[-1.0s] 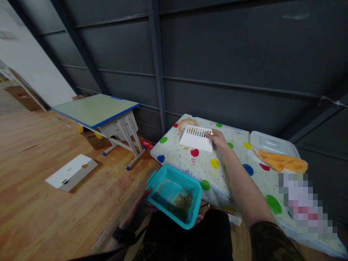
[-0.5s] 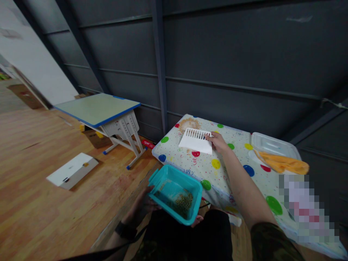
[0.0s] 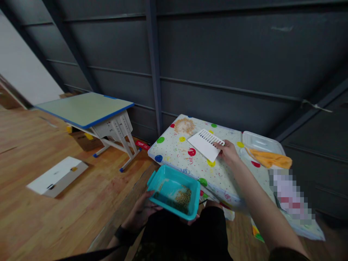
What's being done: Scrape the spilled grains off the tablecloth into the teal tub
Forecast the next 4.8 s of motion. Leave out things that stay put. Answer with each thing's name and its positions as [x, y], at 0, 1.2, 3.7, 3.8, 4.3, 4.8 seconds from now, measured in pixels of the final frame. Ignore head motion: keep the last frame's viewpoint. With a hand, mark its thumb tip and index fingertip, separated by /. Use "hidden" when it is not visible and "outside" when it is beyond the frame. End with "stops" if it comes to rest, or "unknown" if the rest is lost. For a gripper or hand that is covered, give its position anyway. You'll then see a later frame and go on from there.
teal plastic tub: [174, 191] [168, 186] [172, 185] [172, 186] [169, 187] [168, 189]
white slotted scraper: [206, 144] [197, 151] [190, 158] [190, 158] [187, 165] [191, 151]
left hand: [154, 211]/[154, 194] [149, 185]/[154, 181] [155, 182]/[161, 179] [154, 181]/[159, 179] [150, 184]/[154, 180] [150, 185]/[154, 181]
right hand: [213, 143]/[218, 142] [204, 151]/[210, 151] [198, 157]/[201, 154] [198, 158]/[200, 155] [195, 164]/[198, 159] [198, 150]/[201, 148]

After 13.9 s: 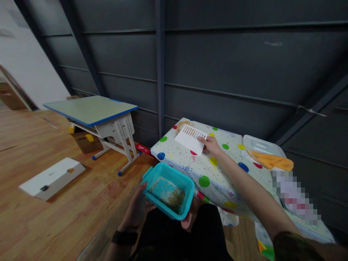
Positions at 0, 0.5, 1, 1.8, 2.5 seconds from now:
white slotted scraper: [191, 138] [190, 132] [206, 131] [209, 144] [197, 130]
right hand: [198, 137]/[199, 142] [197, 130]/[197, 132] [213, 132]/[213, 133] [213, 147]/[218, 145] [204, 131]/[208, 128]

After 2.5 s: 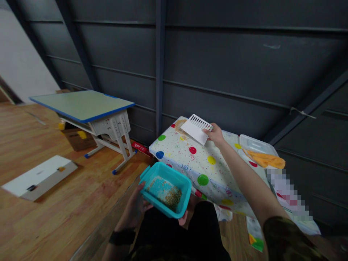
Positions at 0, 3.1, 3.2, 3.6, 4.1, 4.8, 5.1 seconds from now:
teal plastic tub: [166, 188] hidden [163, 182] [165, 181] [172, 182] stops
white slotted scraper: [196, 129] [189, 138] [189, 139] [185, 144] [182, 148] [198, 146] [194, 151]
right hand: [203, 130]/[207, 127] [197, 137]/[196, 129] [197, 138]/[196, 130] [194, 143]/[192, 134] [191, 147]/[190, 138] [203, 149]/[206, 141] [201, 153]/[204, 145]

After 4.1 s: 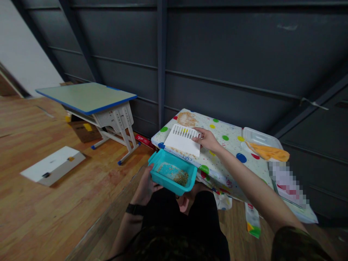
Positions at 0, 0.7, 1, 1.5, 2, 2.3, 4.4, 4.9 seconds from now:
teal plastic tub: [173, 172] [176, 173] [175, 173] [172, 173] [171, 173] [171, 173] hidden [170, 178]
white slotted scraper: [183, 139] [199, 138] [195, 143] [183, 142] [186, 136] [179, 141] [201, 121] [201, 123]
right hand: [193, 139]/[192, 129] [205, 140]/[208, 133] [202, 144]/[206, 137] [191, 143]/[191, 135] [193, 137]/[196, 128] [188, 141]/[189, 132] [206, 128]/[207, 130] [204, 128]/[205, 131]

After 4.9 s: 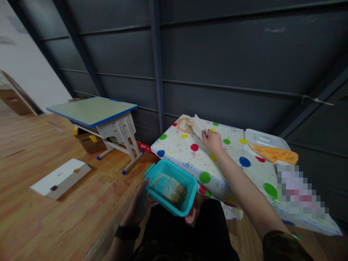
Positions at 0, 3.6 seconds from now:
white slotted scraper: [200, 128] [196, 140]
right hand: [203, 133]/[205, 136] [203, 141]/[208, 138]

